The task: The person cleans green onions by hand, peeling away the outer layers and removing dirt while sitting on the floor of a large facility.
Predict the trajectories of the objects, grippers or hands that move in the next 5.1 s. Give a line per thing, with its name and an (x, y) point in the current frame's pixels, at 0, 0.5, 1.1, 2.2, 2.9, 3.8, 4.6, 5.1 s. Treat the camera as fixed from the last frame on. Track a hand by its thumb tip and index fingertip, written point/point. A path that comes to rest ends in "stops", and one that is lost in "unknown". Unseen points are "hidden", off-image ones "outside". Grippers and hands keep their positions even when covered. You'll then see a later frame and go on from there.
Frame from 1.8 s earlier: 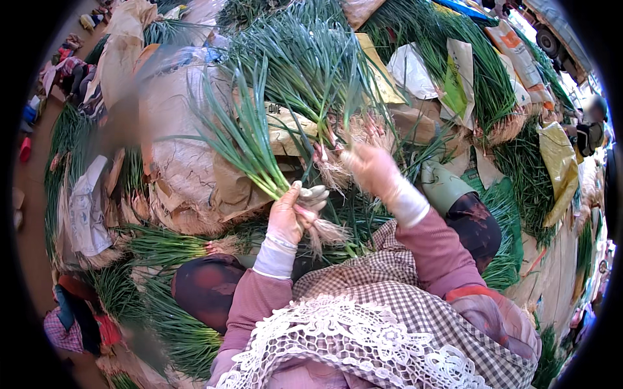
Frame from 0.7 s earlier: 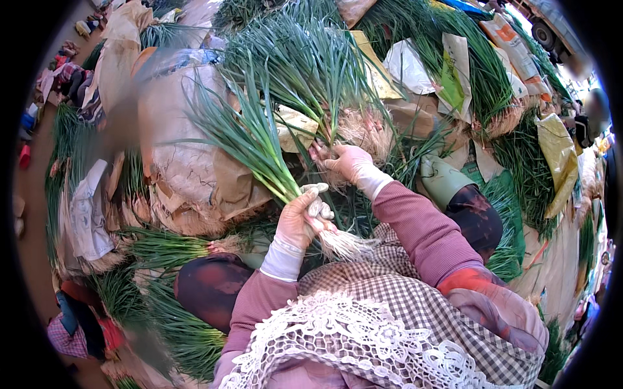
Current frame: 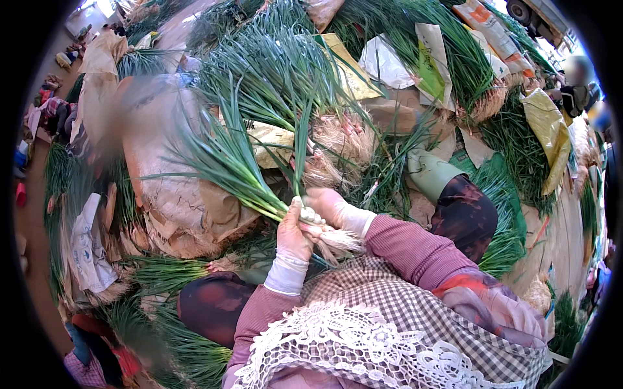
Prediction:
bunch of green onions: (251, 190) (233, 188) (236, 189) (241, 178) (258, 186) (238, 176) (228, 177) (226, 187)
thin green onion: hidden hidden hidden hidden hidden hidden (344, 79) (401, 89)
single green onion: hidden hidden hidden (315, 105) (296, 150) hidden hidden hidden
left hand: (293, 200)/(303, 209) (277, 211)/(287, 183) (285, 201)/(299, 198) (278, 191)/(293, 186) (290, 199)/(304, 207) (271, 194)/(284, 192) (257, 205)/(268, 195) (255, 200)/(264, 198)
right hand: (304, 199)/(305, 201) (342, 136)/(350, 128) (309, 219)/(309, 211) (319, 158)/(322, 160) (313, 186)/(313, 191) (327, 153)/(333, 146) (353, 95)/(347, 100) (405, 121)/(401, 124)

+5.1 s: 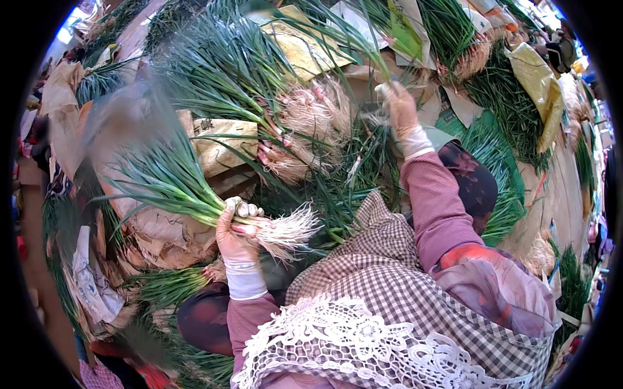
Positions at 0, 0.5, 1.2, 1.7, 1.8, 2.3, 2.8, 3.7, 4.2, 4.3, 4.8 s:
bunch of green onions: (195, 199) (193, 194) (191, 193) (191, 194) (194, 191) (189, 202) (185, 207) (223, 197) (233, 196) (219, 207) (208, 211)
thin green onion: (372, 53) (367, 96) (456, 23) (441, 95) (441, 95) hidden hidden hidden hidden hidden hidden
single green onion: hidden hidden hidden hidden hidden hidden (272, 79) (256, 139) (263, 156) (254, 159) (237, 160)
left hand: (227, 206)/(236, 201) (229, 206)/(237, 202) (224, 204)/(232, 191) (229, 203)/(233, 179) (231, 203)/(237, 179) (231, 212)/(236, 203) (228, 215)/(230, 206) (263, 208)/(273, 196) (275, 210)/(284, 203) (267, 217)/(272, 209) (247, 230)/(262, 208)
right hand: (381, 88)/(377, 91) (364, 134)/(363, 130) (463, 36)/(454, 35) (446, 97)/(457, 99) (440, 89)/(447, 90) (287, 98)/(298, 86) (290, 100)/(288, 91) (296, 205)/(293, 195) (271, 170)/(276, 182) (283, 198)/(294, 197) (298, 120)/(305, 114)

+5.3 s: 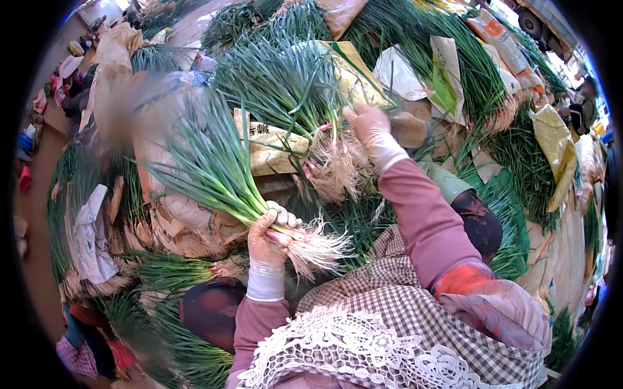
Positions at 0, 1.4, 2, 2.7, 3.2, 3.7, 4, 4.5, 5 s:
bunch of green onions: (234, 194) (265, 195) (267, 193) (275, 178) (274, 187) (230, 198) (252, 197) (262, 207) (231, 207)
single green onion: hidden hidden hidden hidden hidden hidden (321, 144) (305, 174) hidden
left hand: (271, 213)/(275, 208) (307, 215)/(314, 211) (300, 212)/(312, 209) (297, 198)/(301, 197) (306, 211)/(313, 209) (267, 214)/(280, 194) (295, 211)/(307, 204) (308, 223)/(312, 224) (266, 234)/(279, 215)
right hand: (344, 111)/(354, 112) (308, 179)/(310, 191) (306, 200)/(310, 202) (469, 130)/(469, 110) (482, 181)/(479, 182) (340, 137)/(343, 137) (335, 184)/(331, 176) (324, 209)/(328, 207) (344, 131)/(340, 134)

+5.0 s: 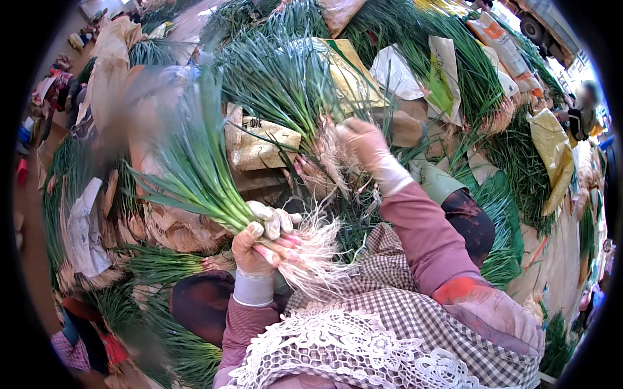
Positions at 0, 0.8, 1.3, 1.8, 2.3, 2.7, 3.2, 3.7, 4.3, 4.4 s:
bunch of green onions: (219, 199) (242, 191) (249, 195) (239, 194) (244, 190) (244, 195) (243, 189) (239, 189) (243, 200) (244, 200)
single green onion: hidden (297, 130) (293, 152) hidden hidden hidden hidden hidden hidden hidden
single green onion: hidden hidden hidden (310, 110) (293, 141) (278, 166) hidden hidden hidden hidden
left hand: (254, 228)/(267, 209) (281, 207)/(292, 199) (286, 219)/(295, 220) (275, 213)/(291, 192) (282, 209)/(297, 197) (280, 216)/(291, 216) (273, 214)/(295, 194) (272, 208)/(286, 201) (272, 227)/(283, 224) (269, 228)/(281, 224)
right hand: (338, 128)/(334, 130) (317, 189)/(320, 180) (278, 186)/(270, 192) (317, 146)/(325, 140) (316, 207)/(319, 193) (292, 191)/(297, 194) (310, 160)/(317, 149) (332, 179)/(332, 175) (265, 170)/(264, 181) (285, 170)/(291, 172)

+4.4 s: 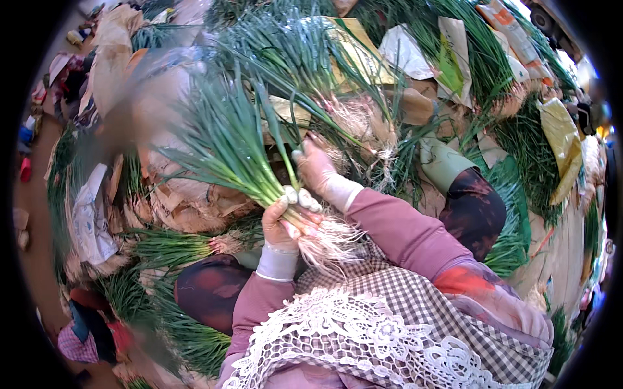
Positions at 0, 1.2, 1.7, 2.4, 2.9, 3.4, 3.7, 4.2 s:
bunch of green onions: (253, 175) (253, 173) (245, 169) (236, 162) (242, 161) (253, 164) (265, 167) (259, 166)
left hand: (279, 202)/(291, 199) (284, 196)/(294, 192) (277, 192)/(292, 181) (270, 192)/(283, 180) (279, 184)/(289, 173) (285, 183)/(300, 170) (300, 187)/(312, 178) (291, 187)/(310, 172)
right hand: (294, 146)/(300, 148) (330, 151)/(322, 163) (317, 198)/(318, 196) (361, 113)/(359, 110) (387, 126)/(395, 116) (337, 146)/(344, 140) (329, 147)/(309, 167) (334, 137)/(340, 139)

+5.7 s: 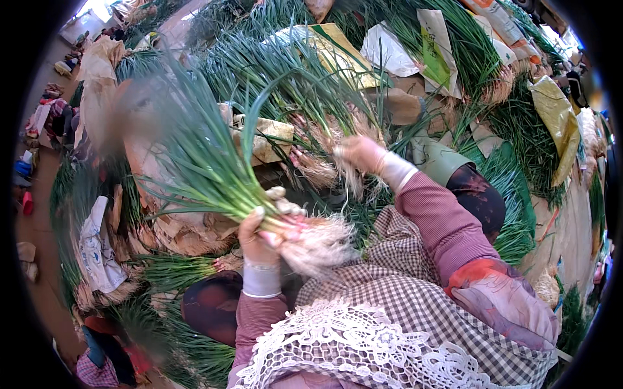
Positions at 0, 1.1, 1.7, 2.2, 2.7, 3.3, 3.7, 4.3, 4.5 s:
bunch of green onions: (232, 193) (262, 190) (255, 188) (258, 188) (259, 190) (257, 189) (257, 186) (262, 184) (251, 189)
left hand: (258, 210)/(279, 191) (297, 209)/(309, 204) (286, 214)/(308, 191) (293, 204)/(306, 195) (286, 212)/(304, 199) (277, 213)/(304, 213) (271, 214)/(299, 199) (294, 212)/(308, 191) (272, 225)/(293, 203)
right hand: (336, 151)/(340, 148) (315, 156)/(313, 152) (341, 154)/(346, 151) (336, 221)/(333, 213) (320, 168)/(308, 175) (303, 170)/(290, 174) (303, 168)/(299, 177) (358, 156)/(363, 153) (369, 129)/(373, 132)

